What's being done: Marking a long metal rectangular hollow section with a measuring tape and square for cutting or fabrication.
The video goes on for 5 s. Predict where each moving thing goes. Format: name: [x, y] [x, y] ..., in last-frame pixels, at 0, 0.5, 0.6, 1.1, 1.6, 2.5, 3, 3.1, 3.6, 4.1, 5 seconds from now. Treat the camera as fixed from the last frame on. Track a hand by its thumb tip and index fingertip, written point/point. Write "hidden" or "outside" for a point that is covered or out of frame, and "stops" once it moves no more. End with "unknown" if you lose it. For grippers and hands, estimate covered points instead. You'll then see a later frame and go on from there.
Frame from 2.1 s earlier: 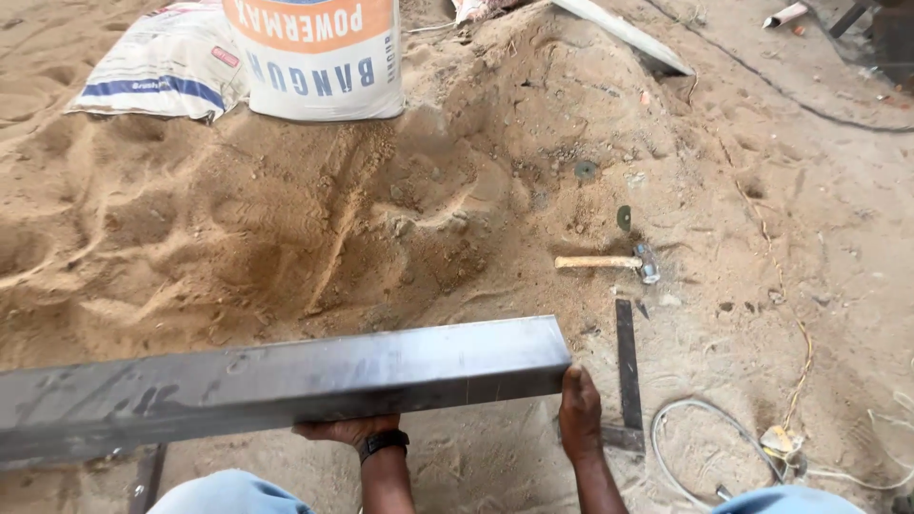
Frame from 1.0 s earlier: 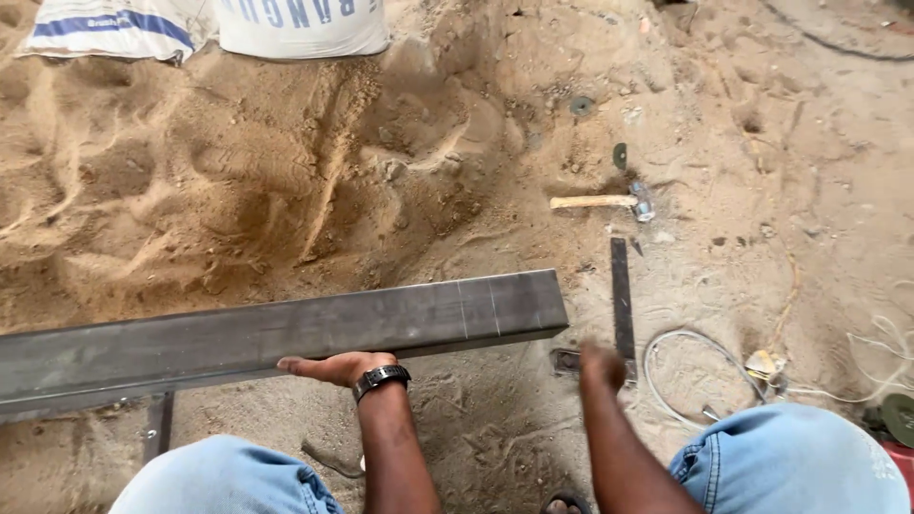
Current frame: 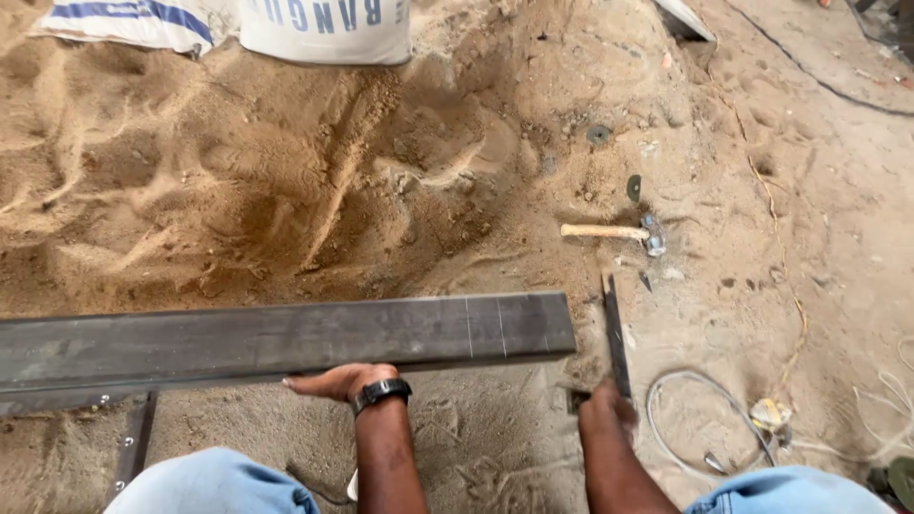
long grey rectangular steel tube: [290, 341] [275, 324] [262, 327] stops
dark metal try square: [617, 354] [638, 386] [600, 380] [560, 376] [516, 337] [514, 332] stops
small white marking chalk: hidden hidden hidden hidden hidden [510, 379] [510, 377] [509, 377] [526, 367] [546, 355] [528, 368]
left hand: [287, 386]/[302, 373] [306, 376]/[320, 362] [323, 377]/[340, 355] [404, 391]/[426, 394] [449, 383]/[438, 371] [454, 371]/[439, 349] stops
right hand: [590, 407]/[596, 436] [530, 400]/[522, 415] [523, 403]/[513, 415] [507, 398]/[491, 399] [524, 376]/[512, 370] [539, 361]/[520, 358] [535, 358]/[522, 363] [535, 358]/[523, 360] [544, 378]/[554, 368] [548, 359]/[545, 358] [528, 374]/[529, 373]

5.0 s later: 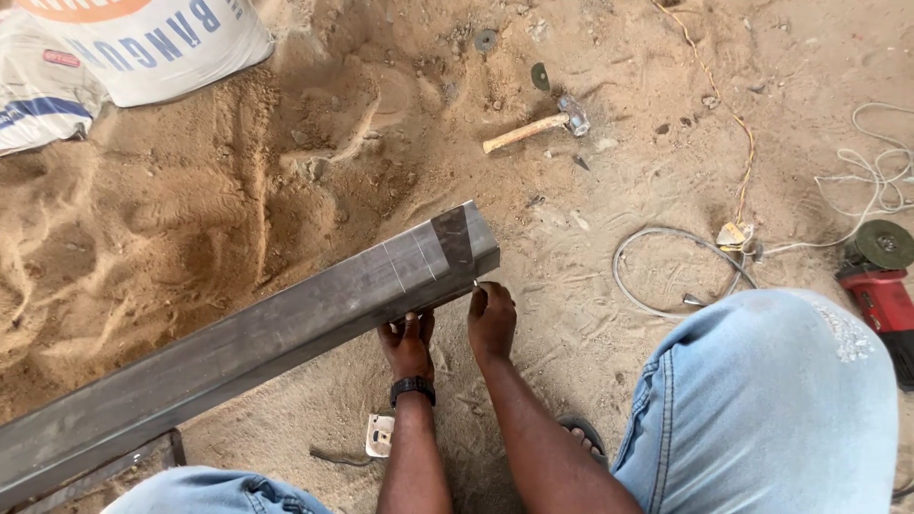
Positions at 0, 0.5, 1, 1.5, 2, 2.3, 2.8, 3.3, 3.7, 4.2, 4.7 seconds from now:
dark metal try square: [457, 253] [457, 252] [467, 251] [470, 257] [410, 287] [407, 289] [411, 292] [412, 288] [413, 288] [404, 290] [401, 289]
small white marking chalk: [477, 284] [478, 283] [481, 276] hidden hidden hidden [420, 310] [416, 306] [419, 313] stops
left hand: [413, 315]/[388, 301] [413, 314]/[388, 300] [416, 314]/[392, 300] [410, 325]/[384, 312] [356, 351]/[329, 343] [352, 352]/[329, 341] [354, 354]/[327, 340] [354, 353]/[325, 343] [353, 356]/[326, 342] stops
right hand: [478, 289]/[480, 288] [479, 286]/[481, 282] [483, 281]/[487, 279] [505, 293]/[509, 293] [460, 334]/[460, 334] [458, 337]/[457, 336] [428, 313]/[428, 311] [416, 308]/[419, 308] [421, 317]/[426, 312] [429, 327]/[430, 320] [423, 323]/[426, 318]

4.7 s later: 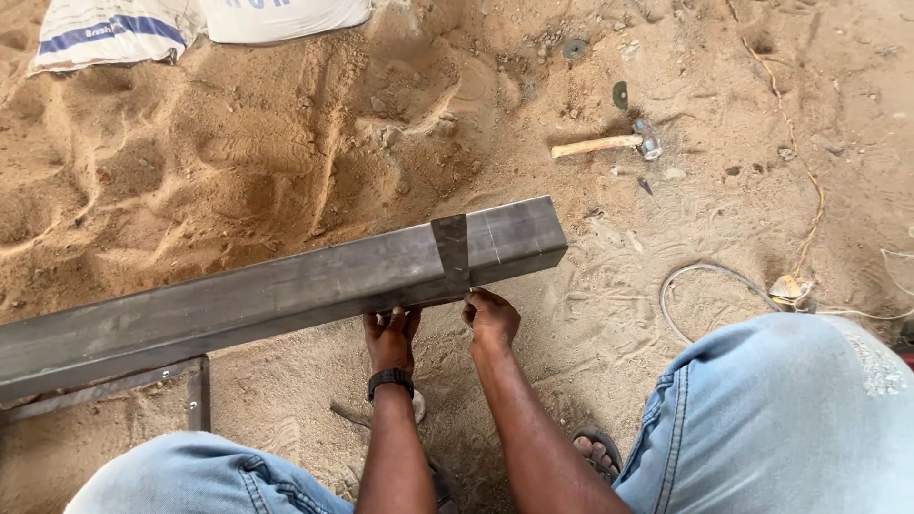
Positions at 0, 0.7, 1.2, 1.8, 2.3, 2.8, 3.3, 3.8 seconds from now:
dark metal try square: [454, 261] [456, 254] [462, 257] [491, 253] [487, 251] stops
small white marking chalk: [471, 291] [471, 268] [526, 288] [524, 288] [503, 270] stops
left hand: [400, 309]/[375, 291] [401, 306]/[376, 288] [405, 306]/[378, 286] [427, 301]/[401, 283] stops
right hand: [470, 296]/[473, 293] [475, 272]/[479, 271] [525, 296]/[525, 294] [525, 296]/[527, 291] [508, 278]/[509, 272] stops

